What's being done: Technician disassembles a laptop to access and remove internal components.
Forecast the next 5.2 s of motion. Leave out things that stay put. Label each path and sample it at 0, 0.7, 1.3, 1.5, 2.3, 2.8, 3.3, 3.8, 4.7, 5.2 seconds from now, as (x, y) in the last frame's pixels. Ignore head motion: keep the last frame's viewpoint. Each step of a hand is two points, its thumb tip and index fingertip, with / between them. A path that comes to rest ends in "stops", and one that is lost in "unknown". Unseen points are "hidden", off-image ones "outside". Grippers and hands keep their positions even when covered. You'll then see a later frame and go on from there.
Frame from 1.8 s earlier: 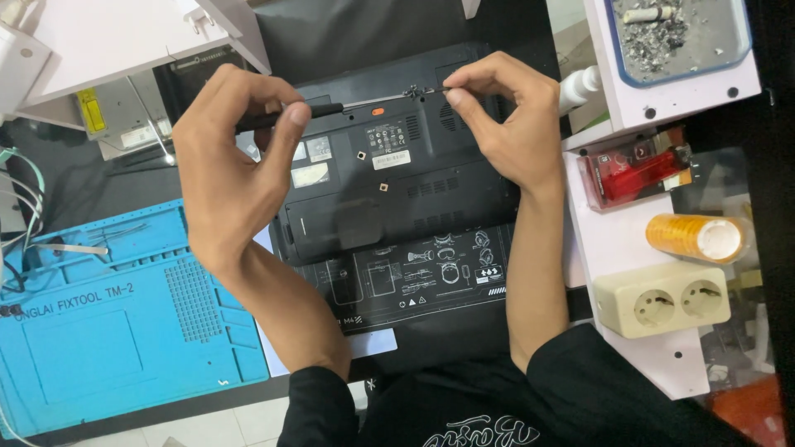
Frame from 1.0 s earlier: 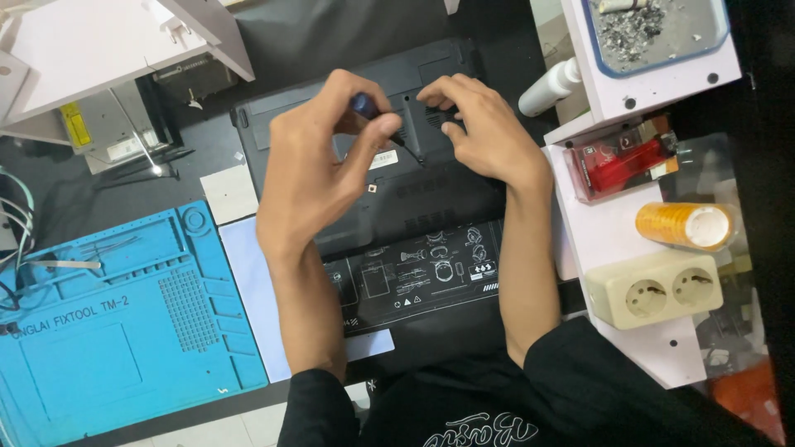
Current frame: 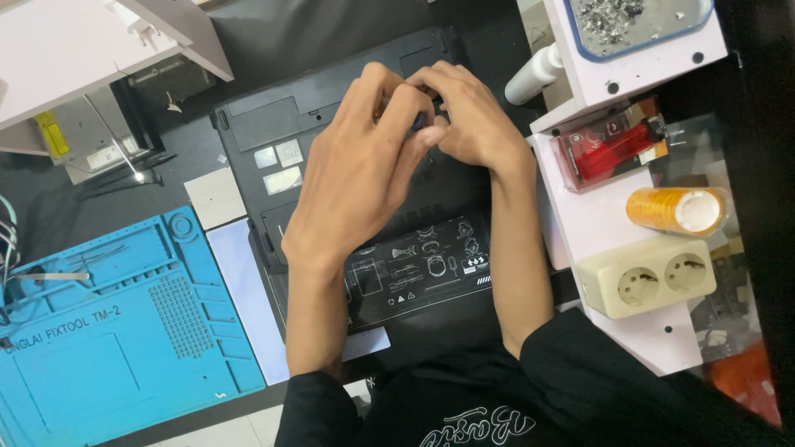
black screwdriver with blue cap: (420, 124) hidden hidden hidden hidden (293, 122) (272, 141) (275, 155) (288, 151) (285, 151)
cluster of small black screws: (428, 154) (428, 159) hidden hidden hidden (364, 111) (362, 108) (368, 120) (378, 114) (376, 117)
left hand: (438, 130)/(420, 115) (412, 170)/(431, 111) (411, 163)/(410, 139) (412, 151)/(401, 138) (421, 159)/(412, 149) (273, 122)/(266, 123) (257, 142)/(246, 153) (259, 158)/(248, 164) (274, 154)/(264, 160) (273, 153)/(261, 155)
right hand: (431, 124)/(410, 88) (439, 118)/(410, 89) (430, 120)/(410, 85) (430, 121)/(410, 89) (417, 128)/(408, 88) (403, 114)/(387, 98) (390, 112)/(387, 98) (386, 127)/(386, 109) (394, 119)/(390, 104) (396, 112)/(391, 104)

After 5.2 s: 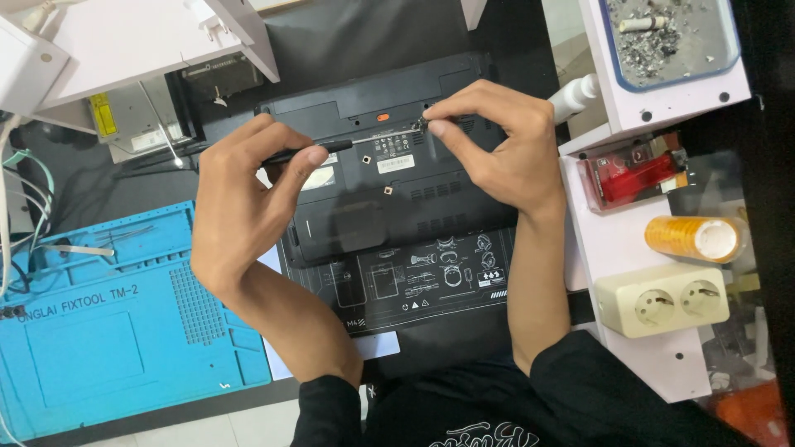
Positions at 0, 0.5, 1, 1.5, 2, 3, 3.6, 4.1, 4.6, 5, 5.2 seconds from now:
black screwdriver with blue cap: (333, 147) (331, 147) (329, 146) (329, 144) (322, 144) (311, 149) (309, 160) (306, 169) (308, 179) (276, 166) (254, 169)
cluster of small black screws: (421, 124) (419, 125) (417, 124) (417, 122) (412, 125) (401, 120) (394, 138) (389, 146) (390, 171) (366, 169) (349, 182)
left hand: (323, 148)/(310, 148) (322, 149)/(308, 150) (321, 147)/(307, 150) (321, 147)/(304, 146) (317, 150)/(296, 148) (292, 150)/(283, 149) (299, 161)/(288, 157) (296, 171)/(285, 168) (307, 187)/(295, 171) (263, 152)/(233, 133) (213, 145)/(193, 128)
right hand: (439, 123)/(436, 115) (438, 121)/(435, 115) (435, 123)/(434, 117) (436, 118)/(435, 112) (439, 115)/(442, 113) (439, 112)/(443, 110) (434, 129)/(435, 126) (430, 138)/(430, 137) (425, 159)/(428, 153) (409, 160)/(411, 156) (388, 171)/(389, 166)

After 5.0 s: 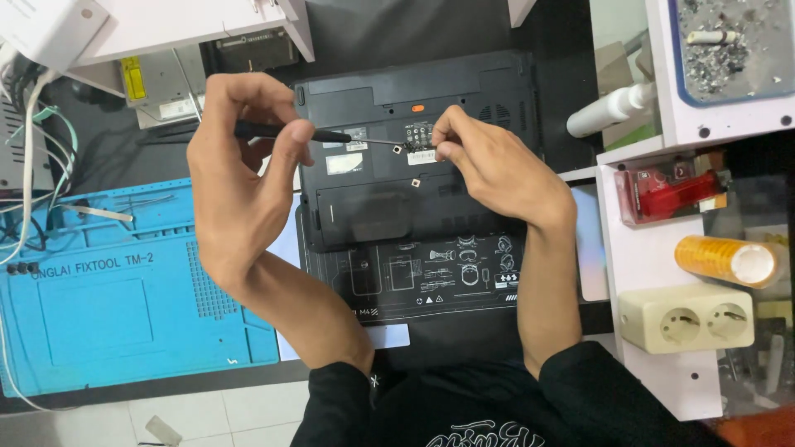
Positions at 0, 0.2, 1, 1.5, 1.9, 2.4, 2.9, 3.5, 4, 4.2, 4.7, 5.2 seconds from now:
black screwdriver with blue cap: (318, 135) (299, 135) (240, 175) (258, 164) (268, 179) (264, 180) (272, 181) (284, 192) (250, 170) (250, 161) (298, 131) (297, 122)
cluster of small black screws: (407, 148) (391, 158) (289, 200) (300, 190) (296, 197) (298, 192) (299, 194) (293, 197) (289, 187) (315, 172) (398, 139) (416, 133)
left hand: (307, 119)/(279, 96) (261, 106)/(244, 85) (240, 143)/(223, 149) (256, 131)/(239, 142) (252, 156)/(250, 153) (244, 172)/(254, 144) (255, 149)/(260, 143) (257, 168)/(256, 126) (235, 144)/(218, 124) (218, 132)/(207, 116) (239, 102)/(235, 94) (215, 81)/(225, 92)
right hand: (443, 146)/(446, 141) (421, 154)/(422, 150) (339, 204)/(332, 183) (345, 211)/(339, 185) (345, 209)/(339, 183) (344, 208)/(339, 184) (341, 206)/(338, 184) (341, 201)/(340, 182) (344, 205)/(338, 181) (351, 189)/(340, 164) (422, 143)/(417, 128) (446, 127)/(450, 116)

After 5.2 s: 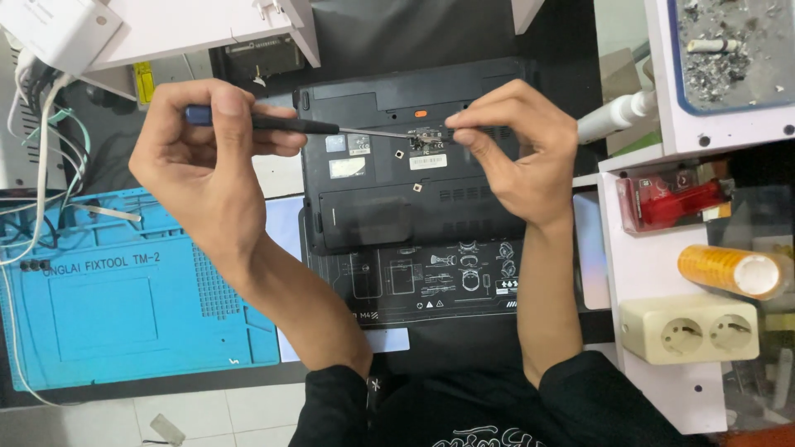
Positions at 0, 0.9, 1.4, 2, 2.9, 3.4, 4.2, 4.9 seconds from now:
black screwdriver with blue cap: (304, 125) (308, 124) (313, 124) (326, 129) (330, 124) (336, 126) (341, 117) (313, 112)
cluster of small black screws: (422, 138) (419, 141) (422, 137) (435, 131) (429, 131) (431, 125) (422, 115) (407, 118)
left hand: (225, 84)/(235, 94) (228, 72)/(240, 91) (238, 73)/(246, 100) (285, 110)/(274, 115) (303, 110)/(283, 114) (308, 105)/(292, 116) (312, 117)/(301, 115) (270, 94)/(250, 88)
right hand: (453, 132)/(456, 121) (429, 155)/(436, 135) (444, 141)/(445, 130) (447, 144)/(457, 126) (444, 139)/(447, 131) (449, 130)/(453, 125) (440, 133)/(441, 121) (441, 123)/(447, 115)

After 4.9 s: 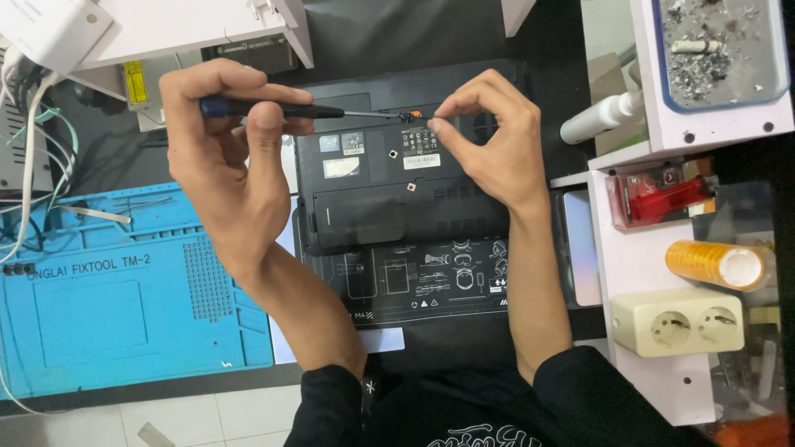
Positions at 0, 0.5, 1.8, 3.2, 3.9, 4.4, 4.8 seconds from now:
black screwdriver with blue cap: (313, 110) (316, 115) (251, 177) (258, 182) (260, 179) (253, 164) (254, 154)
cluster of small black screws: (406, 117) (405, 125) (295, 197) (292, 196) (297, 199) (319, 183) (353, 157)
left hand: (271, 92)/(251, 87) (277, 94)/(261, 85) (235, 142)/(234, 150) (242, 176)/(258, 138) (245, 161)/(229, 137) (216, 141)/(198, 123) (180, 126)/(178, 143)
right hand: (436, 123)/(443, 115) (431, 131)/(435, 123) (337, 203)/(326, 181) (337, 199)/(329, 182) (337, 200)/(330, 184) (344, 186)/(340, 179) (390, 159)/(382, 146)

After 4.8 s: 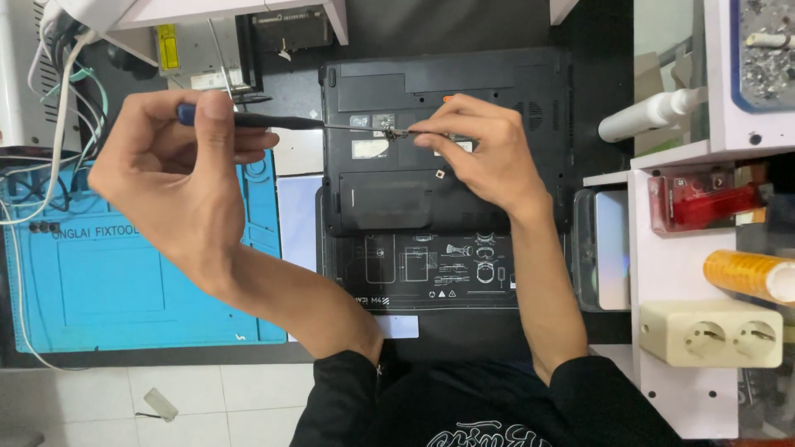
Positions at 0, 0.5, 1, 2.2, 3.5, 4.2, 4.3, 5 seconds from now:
black screwdriver with blue cap: (288, 122) (311, 114) (340, 94) (395, 105) (398, 104) (403, 106) (400, 105) (409, 102)
cluster of small black screws: (390, 133) (422, 133) (462, 116) (525, 93) (523, 96) (526, 106) (523, 104) hidden
left hand: (216, 86)/(212, 104) (221, 65)/(225, 98) (234, 40)/(250, 93) (333, 76)/(323, 136) (327, 61)/(324, 130) (337, 70)/(330, 108) (338, 71)/(331, 108) (356, 77)/(348, 108)
right hand: (420, 141)/(414, 126) (430, 147)/(427, 119) (477, 130)/(484, 109) (544, 106)/(558, 88) (540, 109)/(553, 89) (519, 121)/(540, 94) (519, 119)/(540, 96) (530, 112)/(539, 99)

